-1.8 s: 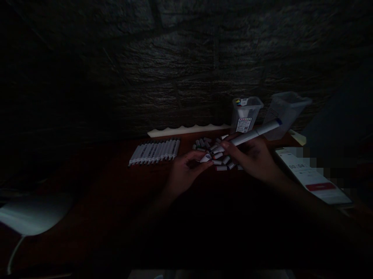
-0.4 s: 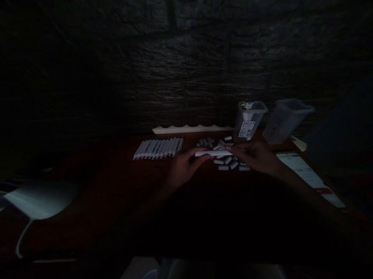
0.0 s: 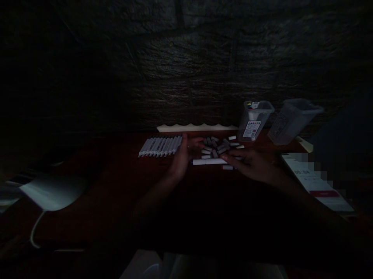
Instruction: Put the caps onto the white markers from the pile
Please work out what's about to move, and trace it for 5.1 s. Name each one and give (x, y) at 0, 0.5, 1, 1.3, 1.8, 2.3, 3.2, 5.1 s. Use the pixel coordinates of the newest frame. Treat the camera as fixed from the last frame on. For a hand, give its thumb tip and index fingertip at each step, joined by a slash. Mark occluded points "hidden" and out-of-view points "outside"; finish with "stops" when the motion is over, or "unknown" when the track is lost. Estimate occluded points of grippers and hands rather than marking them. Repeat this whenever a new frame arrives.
white marker with blue end: (214, 161) (210, 171) (215, 159) (217, 156) (216, 155) (217, 152) (218, 150) (302, 68)
white marker cap: (198, 162) (191, 171) (197, 159) (202, 157) (200, 159) (200, 155) (200, 154) (262, 88)
left hand: (183, 132)/(204, 141) (184, 133)/(206, 145) (198, 139)/(205, 150) (203, 147)/(204, 155) (213, 160)/(214, 157) (212, 159)/(214, 151) (211, 156)/(211, 149) (213, 159)/(216, 154)
right hand: (223, 159)/(223, 166) (215, 174)/(210, 172) (216, 162)/(218, 156) (229, 145)/(227, 155) (229, 144)/(228, 155) (226, 157)/(224, 148) (227, 155)/(224, 147) (325, 60)/(350, 39)

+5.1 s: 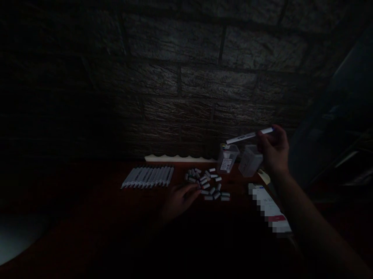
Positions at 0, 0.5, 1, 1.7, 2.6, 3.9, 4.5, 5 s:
white marker with blue end: (249, 136) (228, 154) stops
white dual-tip marker: (170, 176) (170, 176) (170, 176) (177, 175) (178, 168) (224, 175) (223, 181) (223, 179)
left hand: (198, 192)/(200, 187) (197, 190)/(200, 187) (196, 188)/(200, 187) (177, 180)/(174, 182) (180, 171)/(180, 173) (196, 192)/(198, 188) (196, 183)/(196, 179) (194, 181)/(196, 184)
right hand: (258, 135)/(268, 126) (228, 145)/(226, 144) (232, 149)/(230, 149) (211, 176)/(210, 182) (210, 177)/(209, 178) (224, 165)/(223, 173) (224, 166)/(223, 173) (223, 168)/(215, 175)

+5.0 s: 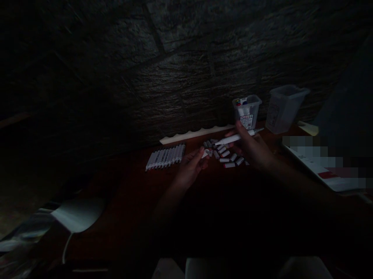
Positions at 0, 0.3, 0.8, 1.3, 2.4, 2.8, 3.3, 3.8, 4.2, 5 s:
white dual-tip marker: (238, 137) (240, 132) (235, 135) (231, 139) (238, 131) (233, 131) (230, 131) (232, 132) (231, 138) (236, 134)
left hand: (204, 149)/(208, 152) (203, 150)/(205, 148) (204, 150)/(209, 145) (206, 151)/(210, 146) (204, 147)/(206, 151) (200, 145)/(207, 147) (208, 153)/(209, 149) (212, 155)/(213, 152) stops
right hand: (235, 124)/(228, 137) (226, 132)/(227, 134) (224, 136)/(224, 136) (217, 148)/(216, 143) (229, 134)/(228, 130) (226, 136)/(225, 136) (225, 133)/(228, 145) (222, 139)/(221, 140) (218, 148)/(217, 146) (224, 140)/(222, 141)

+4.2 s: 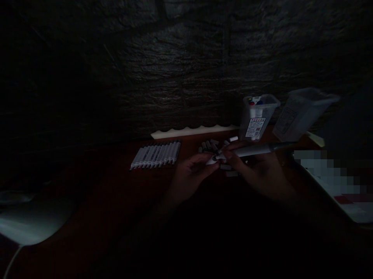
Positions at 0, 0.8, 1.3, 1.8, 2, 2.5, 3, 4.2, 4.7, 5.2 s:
white dual-tip marker: (252, 150) (262, 146) (243, 141) (252, 136) (252, 134) (260, 130) (269, 128) (257, 161) (266, 149) (259, 163)
white marker cap: (212, 160) (210, 159) (201, 153) (209, 161) (213, 165) hidden hidden hidden hidden hidden
white marker cap: hidden hidden hidden hidden hidden (234, 180) (223, 170) (216, 164) (216, 163) (213, 164)
left hand: (219, 166)/(217, 159) (216, 164)/(215, 159) (209, 156)/(206, 151) (212, 166)/(214, 161) (213, 167)/(219, 162) (235, 183)/(240, 178) (220, 170)/(222, 163) (221, 170)/(221, 163) (223, 169)/(223, 163) (220, 168)/(220, 162)
right hand: (226, 157)/(224, 153) (235, 149)/(231, 148) (239, 142)/(239, 124) (242, 138)/(242, 130) (245, 138)/(244, 126) (251, 133)/(244, 130) (259, 126)/(248, 140) (227, 162)/(226, 162) (240, 145)/(239, 144) (228, 163)/(227, 161)

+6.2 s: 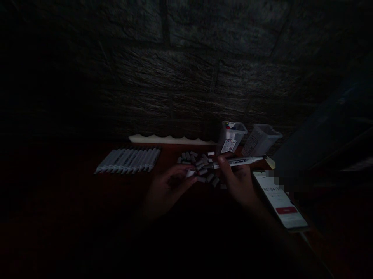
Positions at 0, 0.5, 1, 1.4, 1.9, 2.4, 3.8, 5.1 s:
white dual-tip marker: (240, 162) (241, 163) (240, 156) (249, 153) (266, 149) (266, 149) (238, 162) (213, 164)
white marker cap: (191, 173) (191, 176) (197, 187) (198, 183) hidden hidden hidden hidden
white marker cap: hidden hidden hidden hidden hidden (217, 156) (185, 157) (200, 176)
left hand: (195, 178)/(195, 171) (196, 181)/(195, 173) (199, 190)/(199, 185) (190, 178)/(188, 174) (220, 168)/(221, 165) (218, 162)/(217, 162) (183, 158)/(187, 152) (199, 181)/(203, 180)
right hand: (217, 157)/(216, 163) (223, 157)/(219, 163) (233, 148)/(225, 166) (238, 143)/(231, 159) (255, 138)/(247, 152) (255, 139)/(245, 148) (221, 156)/(217, 157) (210, 170)/(208, 172)

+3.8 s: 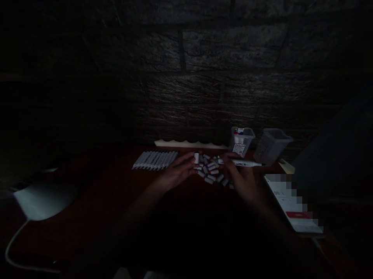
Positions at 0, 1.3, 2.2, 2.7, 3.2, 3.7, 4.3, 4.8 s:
white dual-tip marker: (240, 163) (220, 164) (209, 160) (218, 168) (207, 173) (220, 190) (215, 184) (208, 175)
white marker cap: (197, 158) (209, 174) (202, 173) (206, 178) (189, 174) (201, 189) (198, 181) (195, 178)
white marker cap: hidden hidden (240, 149) (242, 152) (225, 172) (238, 192) (233, 188) (219, 173)
left hand: (195, 159)/(199, 154) (208, 178)/(212, 178) (205, 175)/(208, 173) (208, 182)/(211, 180) (202, 175)/(204, 177) (214, 193)/(214, 191) (210, 188)/(208, 182) (203, 179)/(207, 176)
right hand: (225, 157)/(223, 158) (216, 168)/(215, 170) (239, 153)/(238, 144) (239, 156)/(240, 149) (227, 170)/(228, 172) (246, 152)/(233, 170) (239, 156)/(227, 169) (221, 170)/(219, 174)

